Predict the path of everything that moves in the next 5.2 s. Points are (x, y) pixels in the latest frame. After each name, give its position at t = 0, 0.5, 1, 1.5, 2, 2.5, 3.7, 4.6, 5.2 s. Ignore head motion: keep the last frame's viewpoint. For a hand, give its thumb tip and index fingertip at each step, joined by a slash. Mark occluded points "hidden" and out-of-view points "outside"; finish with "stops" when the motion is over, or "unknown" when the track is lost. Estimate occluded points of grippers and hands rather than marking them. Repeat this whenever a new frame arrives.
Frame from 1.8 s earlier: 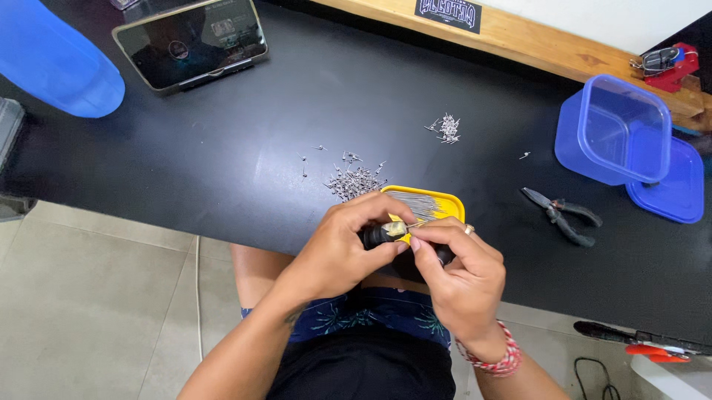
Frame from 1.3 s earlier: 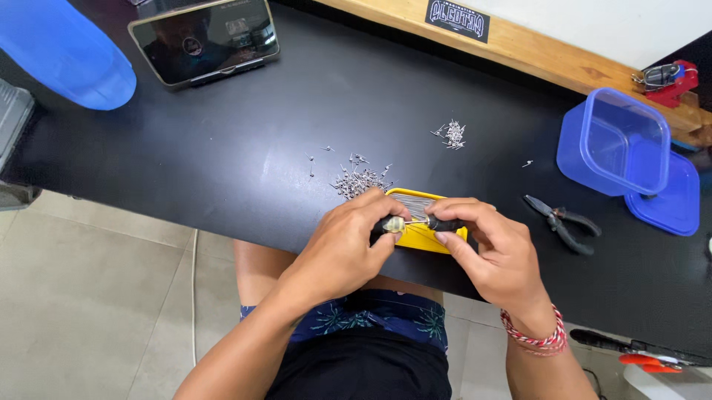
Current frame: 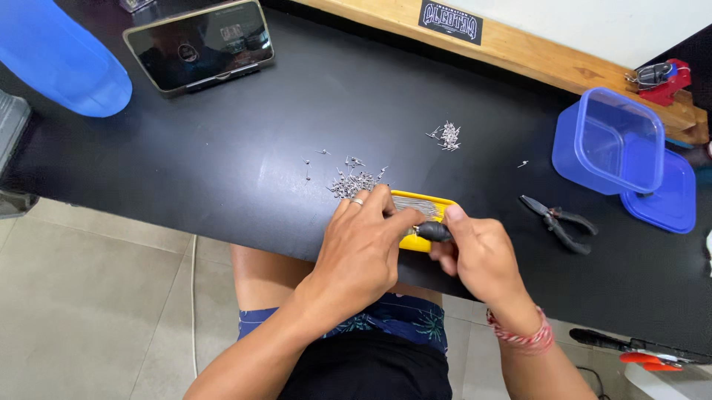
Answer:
black-handled tool with yellowish tip: hidden (403, 227) (381, 214) (327, 194) (377, 222) (397, 235) (396, 237) (402, 232) (406, 228)
black pin vise with metal tip: (435, 231) (432, 223) (482, 204) (468, 215) (455, 225) (459, 261) (434, 237) (436, 231) (440, 226)
left hand: (397, 227)/(421, 226) (393, 223)/(420, 220) (399, 227)/(401, 204) (343, 199)/(329, 193) (388, 232)/(399, 211) (403, 245)/(424, 230) (402, 248)/(408, 230) (399, 227)/(424, 227) (402, 232)/(416, 219)
right hand: (449, 203)/(438, 267) (425, 225)/(431, 205) (476, 217)/(483, 198) (415, 216)/(418, 220) (429, 218)/(429, 224) (427, 244)/(429, 249) (431, 249)/(434, 227) (425, 240)/(434, 214) (438, 228)/(436, 223)

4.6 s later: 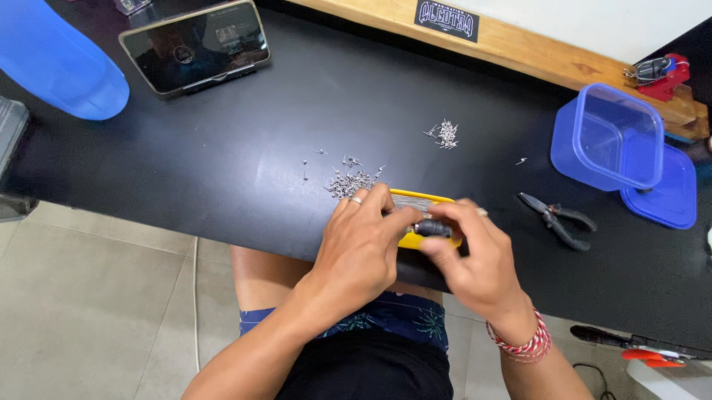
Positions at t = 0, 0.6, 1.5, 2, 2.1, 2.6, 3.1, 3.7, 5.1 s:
black-handled tool with yellowish tip: (399, 230) (403, 226) (342, 200) (385, 230) (390, 234) (379, 232) (377, 224) (389, 234) (404, 225)
black pin vise with metal tip: (433, 229) (437, 224) (448, 241) (456, 253) (457, 259) (445, 257) (437, 220) (426, 232) (433, 224)
left hand: (396, 225)/(421, 225) (399, 230)/(413, 217) (363, 204)/(357, 190) (393, 240)/(416, 224) (394, 242)/(419, 227) (401, 245)/(404, 220) (382, 236)/(397, 218) (391, 243)/(400, 227) (396, 222)/(416, 220)
right hand: (422, 238)/(431, 211) (435, 225)/(434, 221) (415, 210)/(417, 216) (431, 246)/(436, 252) (428, 247)/(432, 251) (415, 244)/(407, 236) (432, 232)/(434, 214) (425, 246)/(425, 221) (424, 234)/(433, 213)

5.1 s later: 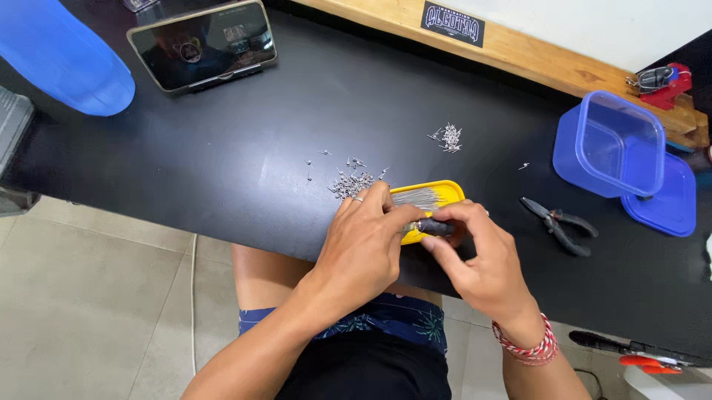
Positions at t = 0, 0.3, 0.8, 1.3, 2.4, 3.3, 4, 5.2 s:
black-handled tool with yellowish tip: (407, 228) (397, 222) (325, 185) (360, 215) (389, 236) (392, 236) (408, 242) (404, 232)
black pin vise with metal tip: (436, 227) (453, 220) hidden hidden (456, 268) (431, 233) (435, 243) (435, 233)
left hand: (399, 225)/(420, 222) (406, 239)/(411, 211) (340, 194)/(304, 196) (382, 218)/(383, 205) (402, 250)/(408, 227) (407, 247)/(409, 230) (406, 244)/(422, 235) (406, 244)/(411, 223)
right hand: (427, 236)/(437, 216) (447, 230)/(448, 211) (438, 250)/(437, 243) (423, 216)/(426, 220) (435, 256)/(423, 244) (432, 242)/(424, 242) (452, 213)/(453, 285) (440, 225)/(437, 239)

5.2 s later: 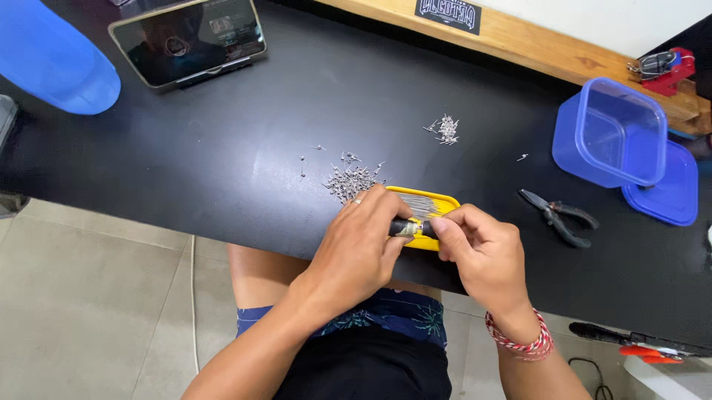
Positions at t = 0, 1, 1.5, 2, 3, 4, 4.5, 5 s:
black-handled tool with yellowish tip: (400, 228) (349, 205) (390, 232) (380, 232) (391, 235) (403, 228) (404, 227) (375, 214)
black pin vise with metal tip: (432, 228) (440, 221) (451, 254) (448, 254) (427, 236) (430, 227) (433, 226) (495, 207)
left hand: (403, 240)/(407, 218) (375, 222)/(369, 189) (394, 242)/(417, 227) (399, 250)/(402, 221) (392, 244)/(402, 228) (396, 224)/(412, 226) (394, 224)/(415, 220) (401, 224)/(400, 203)
right hand: (437, 220)/(434, 234) (424, 214)/(424, 214) (429, 242)/(434, 249) (420, 242)/(415, 238) (425, 248)/(430, 227) (424, 240)/(431, 222) (426, 232)/(432, 213) (484, 217)/(504, 205)

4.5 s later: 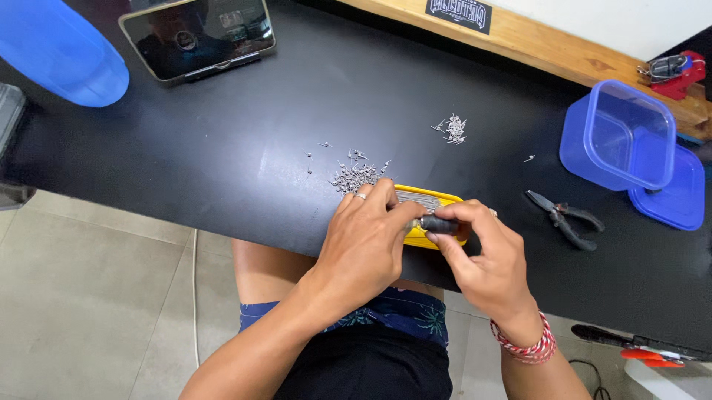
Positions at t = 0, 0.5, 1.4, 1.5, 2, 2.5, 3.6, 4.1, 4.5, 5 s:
black-handled tool with yellowish tip: (411, 224) (383, 211) (376, 213) (388, 224) (397, 232) (388, 229) (398, 229) (401, 223) stops
black pin vise with metal tip: (439, 224) (504, 206) (455, 224) (464, 244) (462, 260) (448, 258) (433, 226) (435, 220) stops
left hand: (400, 222)/(422, 218) (409, 222)/(408, 200) (389, 222)/(398, 197) (397, 235)/(416, 215) (403, 242)/(426, 228) (407, 237)/(417, 223) (396, 238)/(407, 222) (394, 225)/(411, 214) (394, 221)/(414, 213) (400, 228)/(416, 213)
right hand: (432, 231)/(439, 211) (491, 217)/(512, 205) (429, 217)/(432, 224) (431, 233)/(433, 241) (432, 248)/(428, 246) (423, 236)/(418, 232) (432, 240)/(430, 218) (434, 228)/(436, 212) (432, 229)/(437, 210) (442, 219)/(436, 222)

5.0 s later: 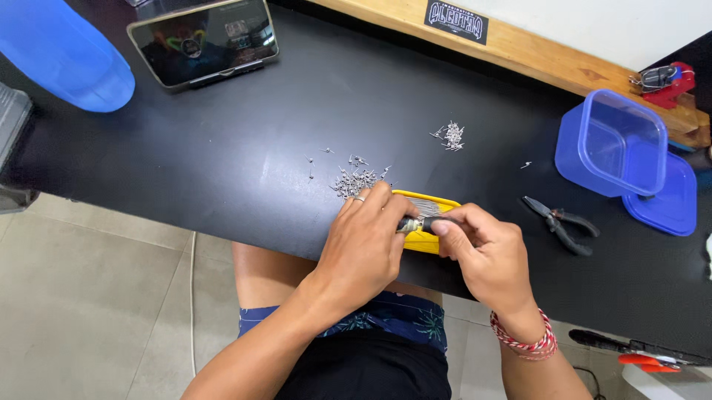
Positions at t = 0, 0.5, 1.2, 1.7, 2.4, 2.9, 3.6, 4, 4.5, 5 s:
black-handled tool with yellowish tip: (404, 224) (343, 196) (378, 224) (401, 239) (384, 230) (396, 235) (408, 233) (410, 232) (409, 230) (381, 211)
black pin vise with metal tip: (436, 224) (480, 222) (456, 233) (456, 267) (444, 226) (433, 237) (434, 232) (436, 231) (437, 229) (506, 208)
left hand: (399, 231)/(415, 217) (361, 203)/(330, 208) (387, 237)/(399, 216) (404, 249)/(426, 235) (390, 241)/(403, 227) (402, 247)/(411, 230) (401, 234)/(418, 227) (402, 231)/(417, 229) (400, 229)/(420, 224) (407, 222)/(407, 205)
right hand: (440, 223)/(435, 226) (454, 215)/(449, 218) (435, 225)/(439, 231) (434, 248)/(432, 256) (443, 238)/(442, 220) (432, 245)/(427, 235) (431, 246)/(439, 227) (427, 239)/(436, 214) (431, 238)/(437, 216) (491, 212)/(503, 203)

